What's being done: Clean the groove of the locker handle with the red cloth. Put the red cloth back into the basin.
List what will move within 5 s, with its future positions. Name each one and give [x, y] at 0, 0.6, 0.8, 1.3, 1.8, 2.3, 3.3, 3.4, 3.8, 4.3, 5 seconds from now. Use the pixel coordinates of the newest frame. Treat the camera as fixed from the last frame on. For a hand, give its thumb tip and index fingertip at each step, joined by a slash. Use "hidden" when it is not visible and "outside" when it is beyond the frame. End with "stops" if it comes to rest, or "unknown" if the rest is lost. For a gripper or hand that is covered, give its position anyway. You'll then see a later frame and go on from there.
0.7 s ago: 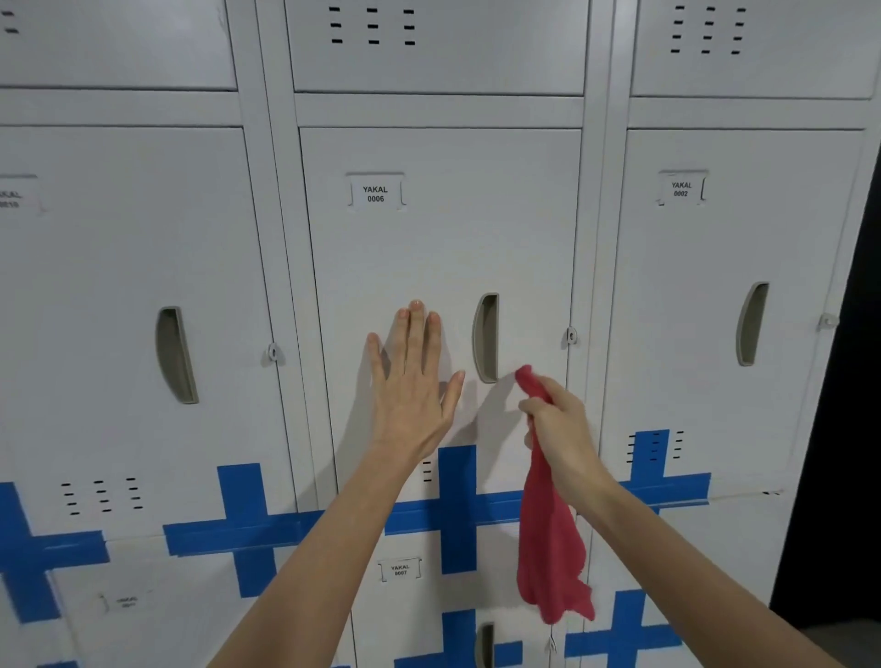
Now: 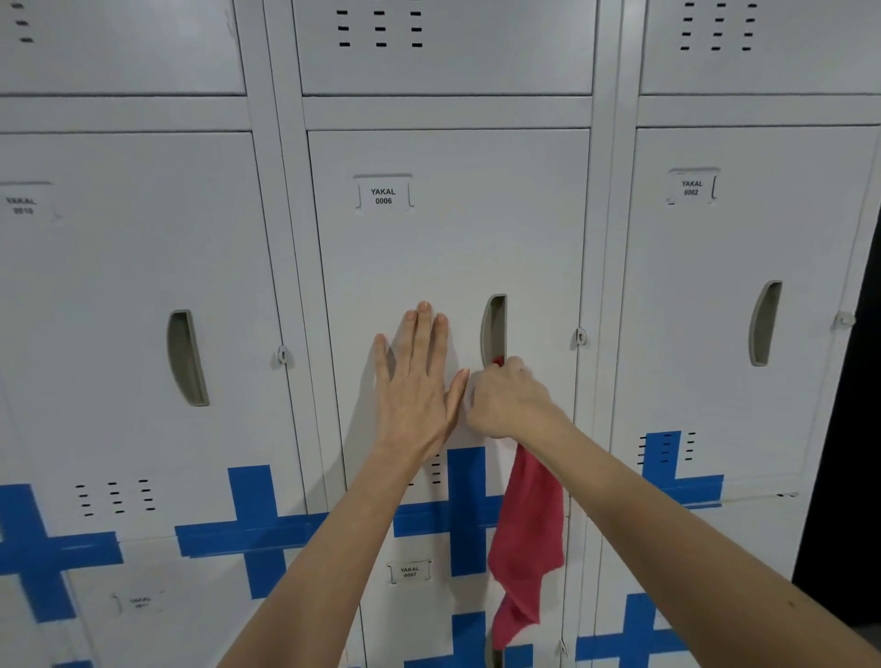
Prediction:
red cloth: [527, 523] [534, 535] [532, 538] [539, 515] [487, 536] [517, 485] [539, 508] [570, 516] [562, 519] [537, 505] [466, 547]
left hand: [459, 362]/[433, 318] [461, 366]/[434, 319] [461, 367]/[433, 318] [462, 365]/[434, 319] [465, 361]/[437, 315] [458, 360]/[435, 317] [458, 364]/[434, 317] [460, 363]/[434, 318] [463, 365]/[434, 319] [521, 407]/[504, 398] [450, 478]/[451, 490]
right hand: [475, 392]/[489, 385] [485, 422]/[493, 391] [525, 396]/[525, 384] [493, 407]/[491, 377] [477, 395]/[481, 359] [488, 378]/[485, 319] [493, 411]/[501, 385] [498, 416]/[506, 385] [491, 403]/[499, 379] [504, 346]/[505, 333] [467, 500]/[455, 551]

